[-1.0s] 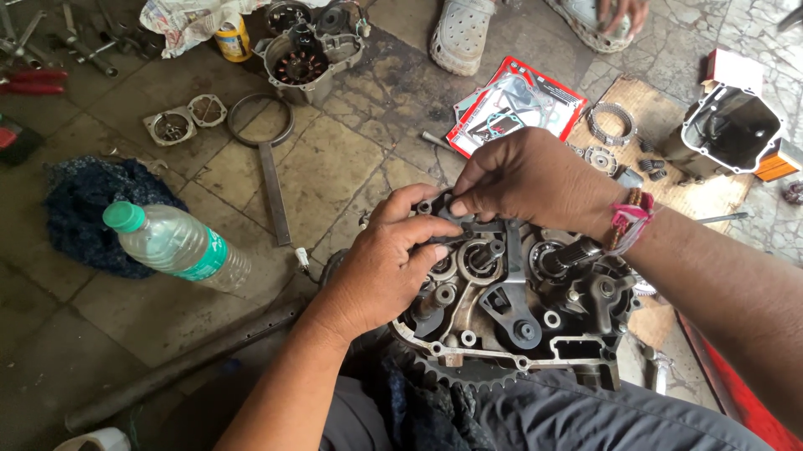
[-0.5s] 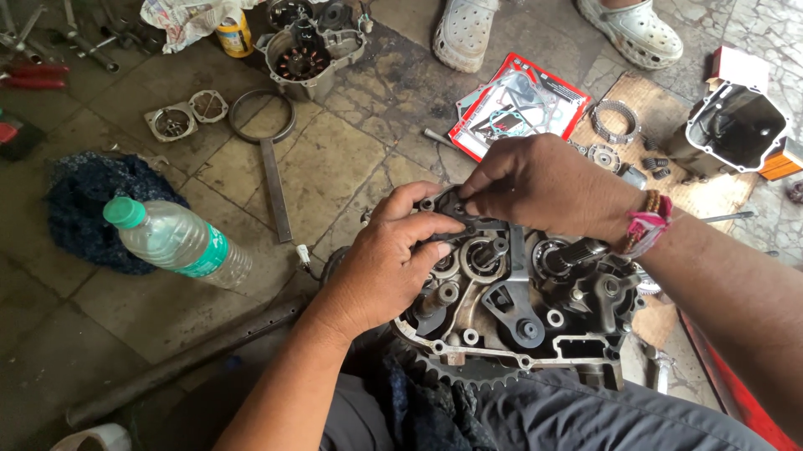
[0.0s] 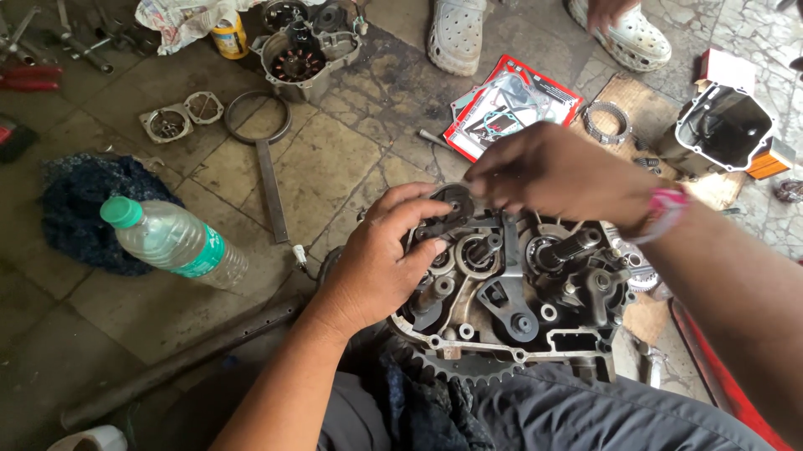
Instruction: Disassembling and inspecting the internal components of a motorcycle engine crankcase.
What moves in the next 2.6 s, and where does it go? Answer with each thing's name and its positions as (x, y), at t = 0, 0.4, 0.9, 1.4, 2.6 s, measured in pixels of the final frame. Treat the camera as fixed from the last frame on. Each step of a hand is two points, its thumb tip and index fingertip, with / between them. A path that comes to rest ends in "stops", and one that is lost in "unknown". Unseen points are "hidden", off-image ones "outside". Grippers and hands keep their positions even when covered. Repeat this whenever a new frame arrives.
left hand: (437, 245)/(444, 213) (436, 248)/(440, 211) (430, 250)/(422, 187) stops
right hand: (490, 194)/(476, 182) (723, 144)/(667, 134) outside (768, 141)/(745, 132) (456, 214)/(441, 205)

